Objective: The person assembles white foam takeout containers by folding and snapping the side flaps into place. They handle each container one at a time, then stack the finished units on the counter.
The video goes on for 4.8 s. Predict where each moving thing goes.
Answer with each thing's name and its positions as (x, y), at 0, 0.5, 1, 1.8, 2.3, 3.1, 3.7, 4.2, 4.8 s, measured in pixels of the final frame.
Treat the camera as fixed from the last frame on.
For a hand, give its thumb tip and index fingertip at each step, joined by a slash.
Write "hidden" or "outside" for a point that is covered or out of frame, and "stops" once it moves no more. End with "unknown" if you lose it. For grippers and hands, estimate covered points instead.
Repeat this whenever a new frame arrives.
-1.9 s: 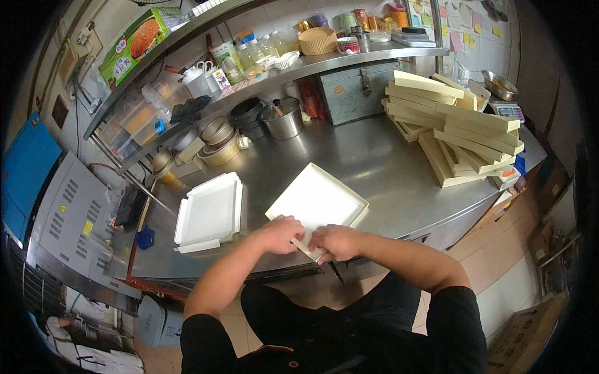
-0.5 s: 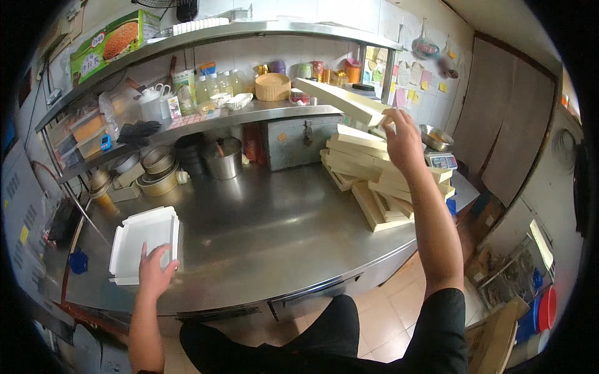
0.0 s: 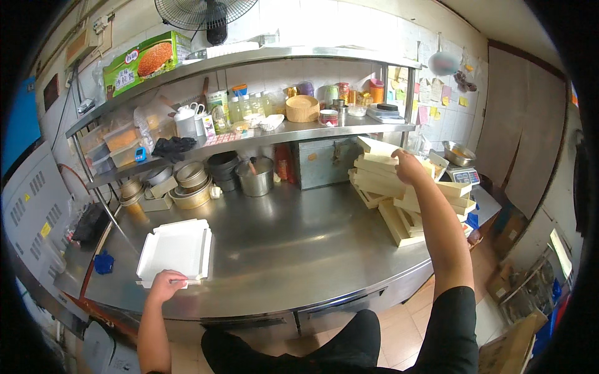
white and cream folding takeout tray: (175, 252) (178, 249) (276, 252) (276, 248) (275, 239) (279, 241) (276, 242) (273, 244) (269, 243)
left hand: (185, 284)/(184, 279) (186, 259)/(186, 260) (282, 279)/(286, 273) (282, 280)/(279, 278) (257, 280)/(261, 277) (261, 275)/(261, 268) (267, 291)/(269, 281) (265, 291)/(265, 284) (275, 282)/(271, 276)
right hand: (397, 167)/(394, 155) (350, 224)/(346, 211) (316, 287)/(310, 266) (297, 280)/(294, 274) (280, 270)/(277, 267) (274, 282)/(273, 276) (278, 285)/(276, 281) stops

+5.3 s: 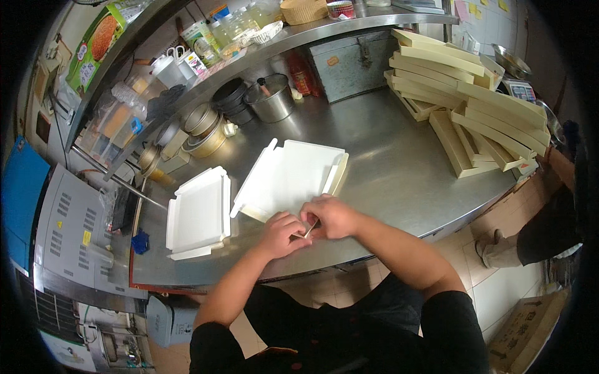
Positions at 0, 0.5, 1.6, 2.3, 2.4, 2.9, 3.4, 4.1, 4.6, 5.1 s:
white and cream folding takeout tray: (291, 182) (289, 184) (302, 172) (296, 173) (296, 173) (316, 172) (316, 172) (309, 182) (300, 185) (306, 184)
left hand: (309, 237)/(300, 233) (287, 232)/(286, 229) (287, 210)/(290, 206) (308, 211)/(293, 209) (307, 210)/(291, 209) (321, 225)/(309, 209) (316, 220)/(312, 221) (295, 226)/(289, 208) (312, 236)/(314, 232) (317, 241)/(318, 233)
right hand: (312, 237)/(305, 219) (310, 240)/(307, 229) (313, 213)/(318, 208) (332, 208)/(323, 199) (332, 206)/(324, 200) (326, 213)/(322, 210) (352, 193)/(353, 186) (324, 239)/(326, 225) (323, 243)/(322, 228) (325, 238)/(322, 225)

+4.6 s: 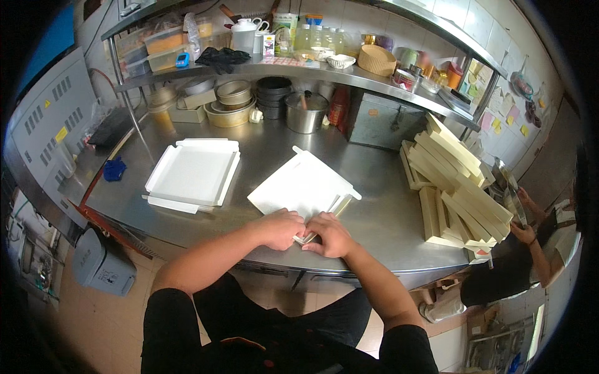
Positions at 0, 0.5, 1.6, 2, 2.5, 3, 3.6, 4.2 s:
white and cream folding takeout tray: (304, 193) (310, 194) (329, 180) (344, 192) (281, 213) (279, 207) (287, 194) (299, 192)
left hand: (293, 240)/(295, 237) (298, 245)/(302, 239) (300, 193)/(306, 193) (299, 185)/(301, 187) (283, 263)/(288, 237) (259, 239)/(267, 233) (266, 222)/(263, 221) (272, 226)/(276, 216)
right hand: (304, 249)/(307, 235) (305, 245)/(307, 233) (259, 255)/(253, 239) (239, 317)/(224, 301) (325, 260)/(328, 225) (315, 239)/(315, 232) (310, 229)/(314, 223) (289, 233)/(286, 229)

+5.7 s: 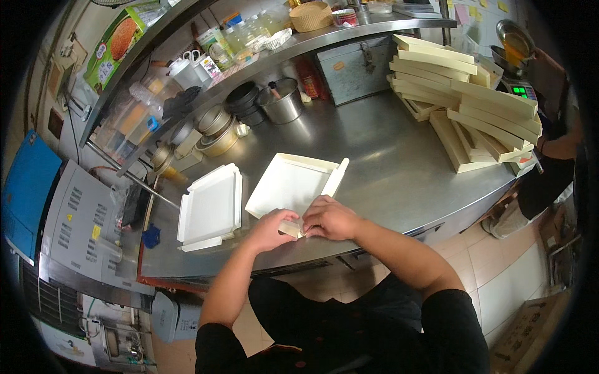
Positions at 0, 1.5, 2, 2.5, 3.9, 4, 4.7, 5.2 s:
white and cream folding takeout tray: (295, 190) (299, 191) (299, 193) (305, 195) (323, 194) (323, 198) (318, 206) (311, 210)
left hand: (296, 238)/(296, 220) (301, 240)/(297, 233) (286, 227)/(287, 225) (310, 236)/(300, 234) (308, 242)/(306, 237) (315, 250)/(313, 244) (316, 257)/(314, 248) (324, 267)/(326, 260)
right hand: (311, 238)/(306, 232) (316, 228)/(315, 221) (349, 227)/(327, 221) (319, 235)/(314, 222) (331, 249)/(312, 229) (332, 252)/(314, 236) (337, 262)/(335, 259) (339, 260)/(330, 256)

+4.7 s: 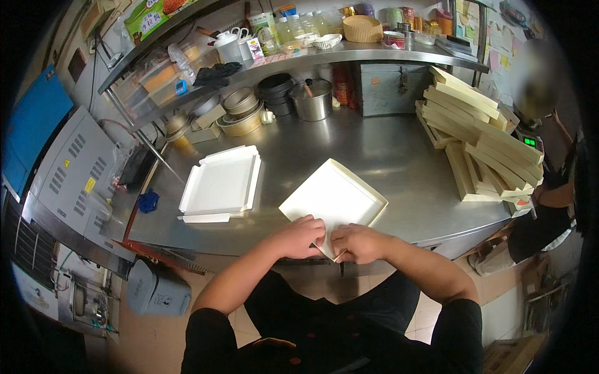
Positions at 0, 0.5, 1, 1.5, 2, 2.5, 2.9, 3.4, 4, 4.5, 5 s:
white and cream folding takeout tray: (333, 204) (327, 206) (362, 167) (500, 115) (499, 109) (501, 120) (513, 118) (518, 120) (495, 94) (499, 104) (499, 104)
white and cream folding takeout tray: (220, 185) (220, 185) (220, 185) (220, 185) (216, 185) (237, 175) (337, 193) (331, 195) (326, 194) (322, 192) (326, 184)
left hand: (320, 253)/(320, 243) (327, 263)/(330, 257) (295, 220)/(294, 206) (218, 231)/(214, 215) (213, 221)/(216, 214) (234, 195)/(236, 194) (345, 236)/(346, 226) (330, 234)/(327, 234) (327, 236)/(324, 234) (327, 232)/(326, 231) (303, 224)/(300, 223)
right hand: (341, 261)/(339, 257) (343, 260)/(335, 253) (398, 206)/(401, 197) (528, 147)/(530, 141) (529, 147)/(530, 135) (515, 151)/(518, 137) (362, 245)/(356, 226) (506, 87)/(518, 81) (497, 108)/(502, 106) (384, 173)/(375, 161) (356, 219)/(351, 211)

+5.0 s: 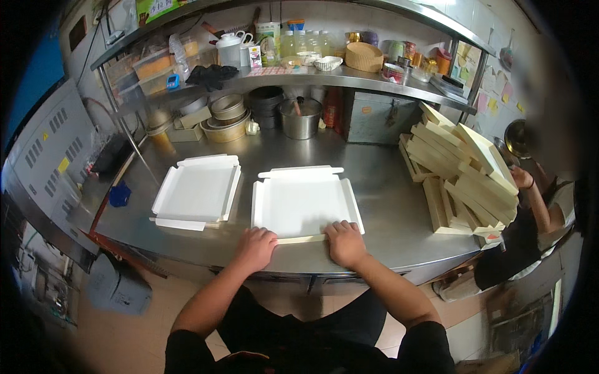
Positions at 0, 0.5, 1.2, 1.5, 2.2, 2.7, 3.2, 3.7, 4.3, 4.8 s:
white and cream folding takeout tray: (305, 205) (311, 202) (318, 200) (312, 202) (298, 206) (297, 208) (300, 199) (301, 198) (310, 200) (316, 212)
left hand: (277, 241)/(274, 239) (281, 238)/(280, 233) (286, 245)/(286, 237) (285, 256)/(291, 247) (287, 262)/(283, 256) (292, 262)/(289, 252) (293, 238)/(292, 234) (303, 242)/(297, 238) (308, 247)/(304, 237) (292, 249)/(291, 241)
right hand: (330, 242)/(325, 233) (299, 245)/(297, 241) (302, 243)/(300, 240) (300, 251)/(299, 249) (298, 262)/(298, 249) (300, 260)/(298, 251) (317, 244)/(320, 240) (317, 251)/(314, 239) (305, 233)/(305, 228) (318, 260)/(319, 256)

